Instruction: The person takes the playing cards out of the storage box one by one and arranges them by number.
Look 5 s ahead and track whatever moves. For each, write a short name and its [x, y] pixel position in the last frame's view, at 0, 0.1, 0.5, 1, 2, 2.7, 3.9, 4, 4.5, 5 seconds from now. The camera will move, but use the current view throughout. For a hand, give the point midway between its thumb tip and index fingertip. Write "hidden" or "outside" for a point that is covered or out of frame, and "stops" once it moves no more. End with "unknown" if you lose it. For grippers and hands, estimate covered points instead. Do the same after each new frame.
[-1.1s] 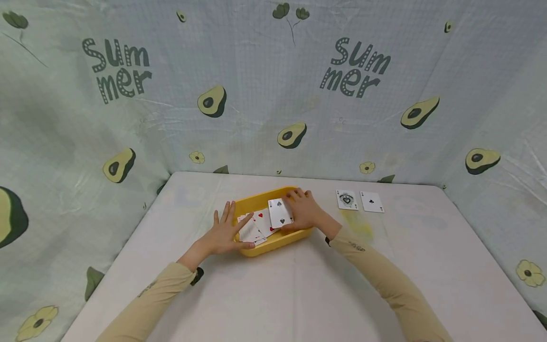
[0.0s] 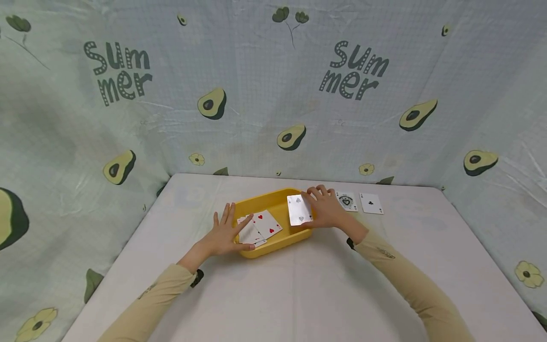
two of spades playing card: [299, 210] [301, 209] [310, 207] [320, 210] [345, 224] [353, 228] stops
right hand: [298, 210] [300, 209] [307, 207] [318, 211] [343, 225] [351, 229] stops

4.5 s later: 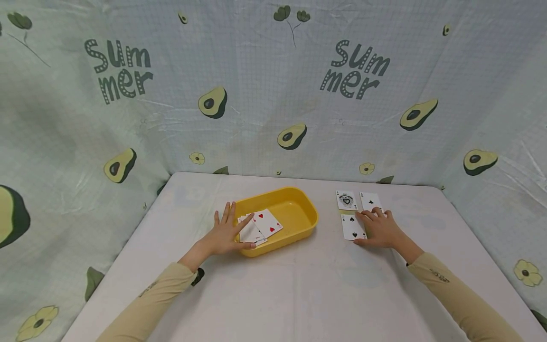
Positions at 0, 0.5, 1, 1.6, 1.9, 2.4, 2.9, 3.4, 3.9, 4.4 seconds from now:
right hand: [351, 227] [351, 226] [334, 218] [306, 213] [294, 214] [279, 215] [267, 219] [262, 224] [263, 228] [265, 229]

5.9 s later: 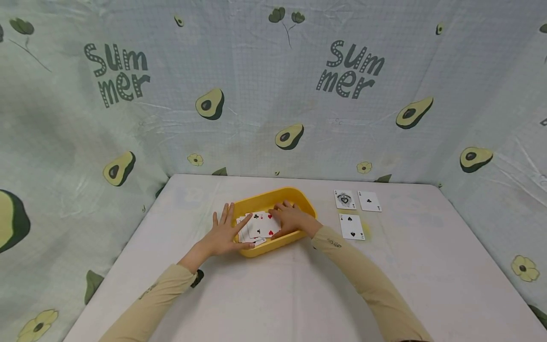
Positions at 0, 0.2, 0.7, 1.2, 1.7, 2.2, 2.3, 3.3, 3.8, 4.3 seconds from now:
two of hearts playing card: [271, 224] [272, 225] [273, 222] [276, 218] [282, 212] [294, 210] [296, 210] [327, 213] [344, 218] [362, 224]
right hand: [266, 225] [267, 225] [268, 222] [274, 217] [280, 212] [292, 211] [294, 210] [325, 214] [343, 218] [361, 225]

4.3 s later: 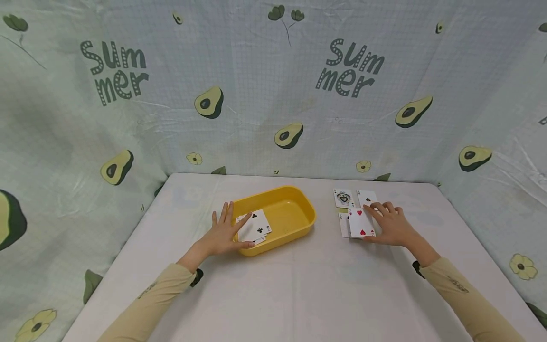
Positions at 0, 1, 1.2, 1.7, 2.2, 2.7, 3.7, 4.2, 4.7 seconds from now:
two of hearts playing card: [362, 222] [378, 223] stops
right hand: [360, 223] [377, 224] [377, 224] [377, 226] [377, 226] [371, 222] [326, 220] [301, 217] [278, 216]

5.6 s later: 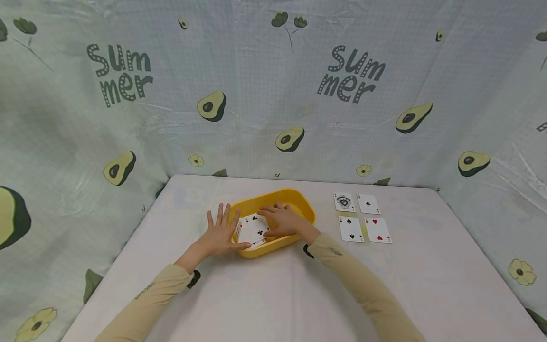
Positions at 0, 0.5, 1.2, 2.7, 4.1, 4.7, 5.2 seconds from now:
two of clubs playing card: [256, 226] [256, 226] [258, 227] [264, 228] [275, 215] [289, 213] [312, 219]
right hand: [256, 224] [255, 229] [257, 231] [262, 229] [274, 214] [289, 214] [311, 218]

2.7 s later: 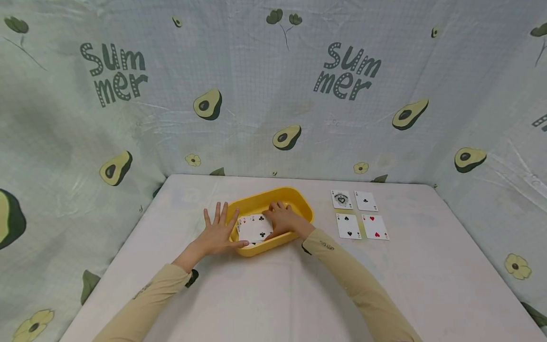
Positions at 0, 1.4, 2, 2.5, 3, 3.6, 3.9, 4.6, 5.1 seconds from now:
two of clubs playing card: [262, 226] [273, 213] [287, 211] [309, 216] [330, 221] [365, 228] [380, 230] [405, 232] [405, 229]
right hand: [260, 227] [272, 212] [286, 212] [308, 216] [330, 222] [365, 230] [380, 232] [403, 234] [404, 230]

